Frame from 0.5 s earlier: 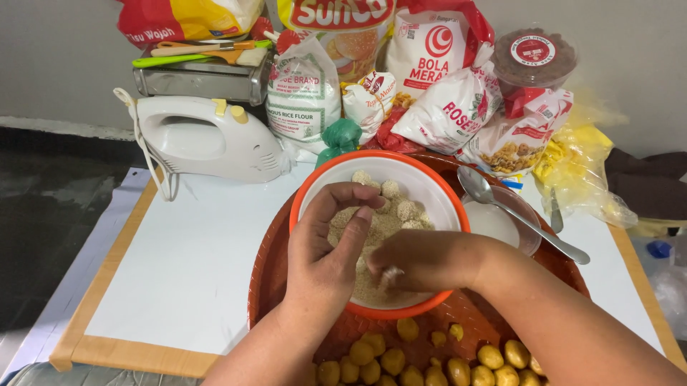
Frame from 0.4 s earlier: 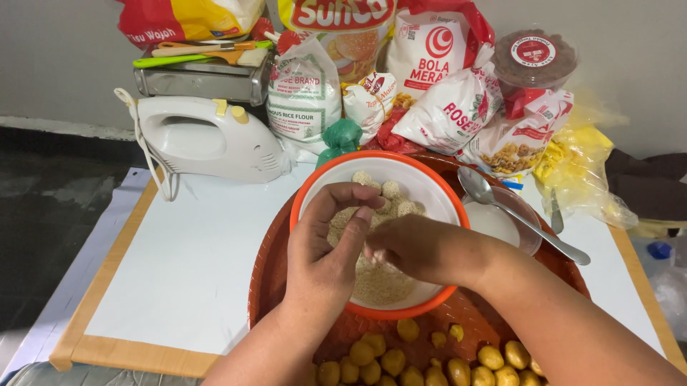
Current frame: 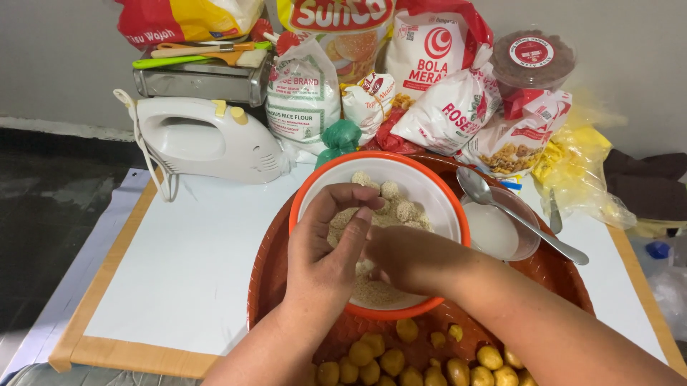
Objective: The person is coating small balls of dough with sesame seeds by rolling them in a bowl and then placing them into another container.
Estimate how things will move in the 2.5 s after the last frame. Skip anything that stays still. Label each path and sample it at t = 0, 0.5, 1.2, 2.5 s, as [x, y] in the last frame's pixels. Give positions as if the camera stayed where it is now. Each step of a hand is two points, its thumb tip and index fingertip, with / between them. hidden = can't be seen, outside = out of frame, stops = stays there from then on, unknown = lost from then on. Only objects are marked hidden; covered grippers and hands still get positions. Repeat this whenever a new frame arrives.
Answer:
sesame-coated dough ball: hidden [396, 267] [414, 224] [410, 244]
right hand: [382, 272]/[364, 253] [409, 270]/[415, 277] [383, 220]/[401, 231] [419, 235]/[416, 245]

